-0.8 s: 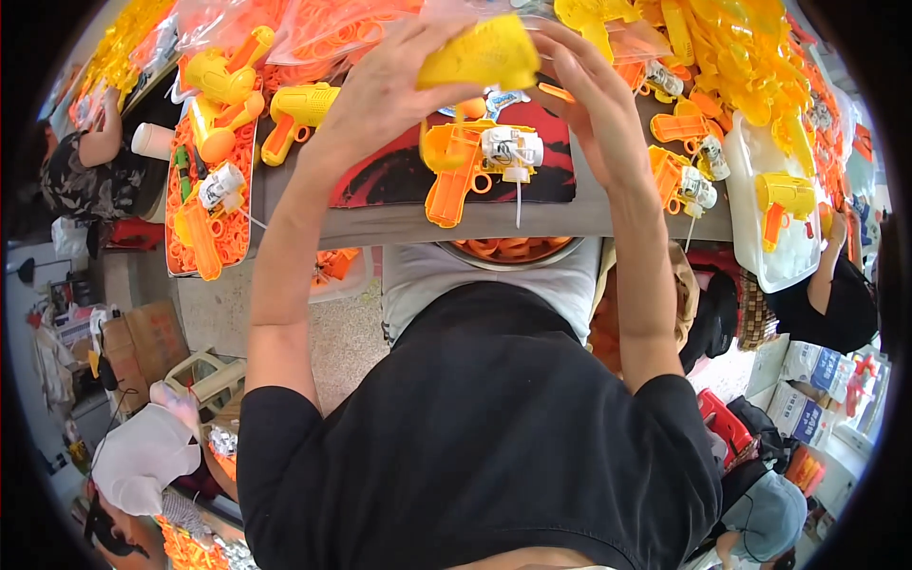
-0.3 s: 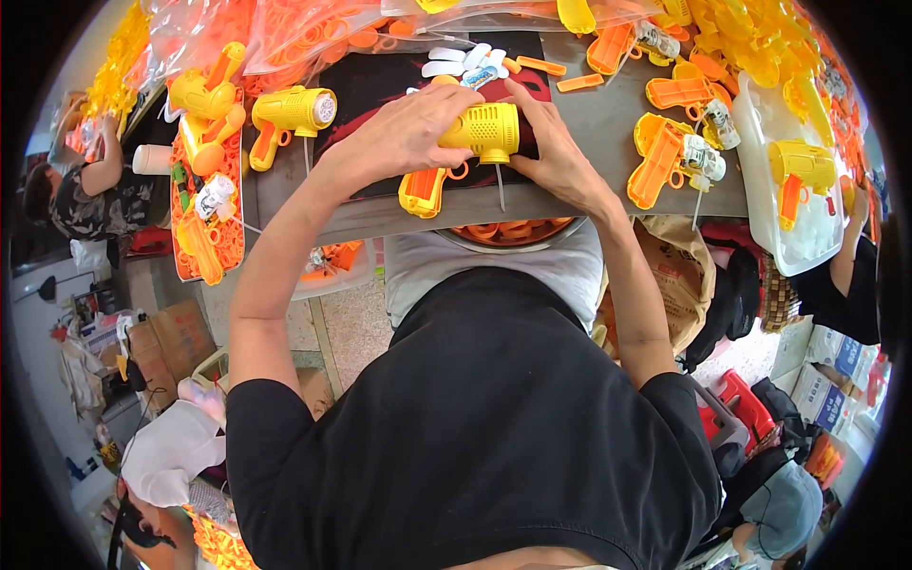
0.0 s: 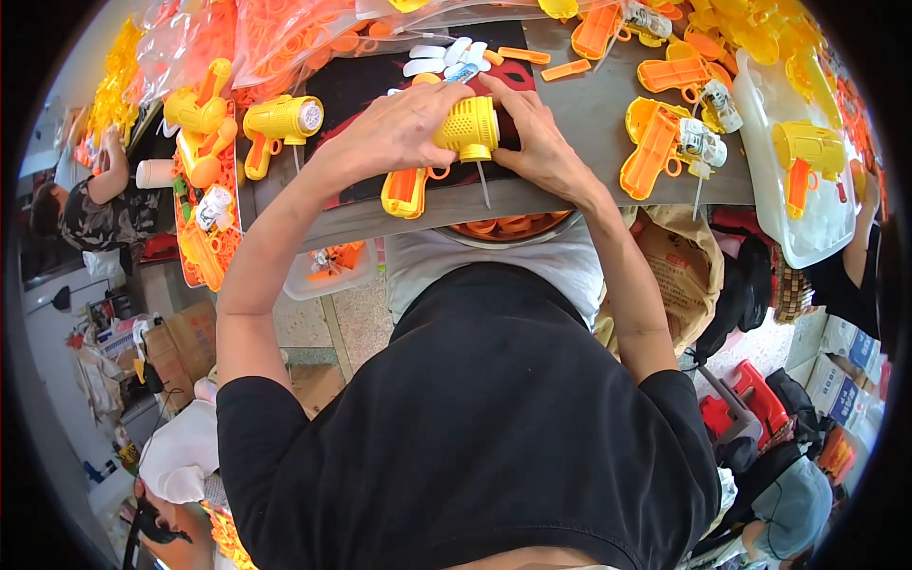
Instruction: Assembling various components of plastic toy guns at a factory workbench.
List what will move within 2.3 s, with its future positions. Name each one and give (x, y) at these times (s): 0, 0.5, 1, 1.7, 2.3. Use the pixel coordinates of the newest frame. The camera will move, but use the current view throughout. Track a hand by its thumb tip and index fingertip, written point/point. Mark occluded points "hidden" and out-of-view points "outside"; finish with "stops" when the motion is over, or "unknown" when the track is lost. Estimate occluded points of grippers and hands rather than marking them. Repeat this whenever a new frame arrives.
yellow toy gun shell cover: (459, 127) (462, 134) (457, 132) (445, 145) (336, 89)
yellow toy gun body with orange grip: (410, 182) (410, 182) (428, 172) (404, 141) (344, 139)
left hand: (450, 154)/(467, 93) (440, 158)/(461, 101) (437, 160)/(447, 84) (447, 178)/(423, 113) (364, 126)/(337, 65)
right hand: (499, 151)/(483, 77) (496, 153)/(478, 82) (476, 146)/(480, 86) (456, 167)/(452, 100) (456, 157)/(461, 82)

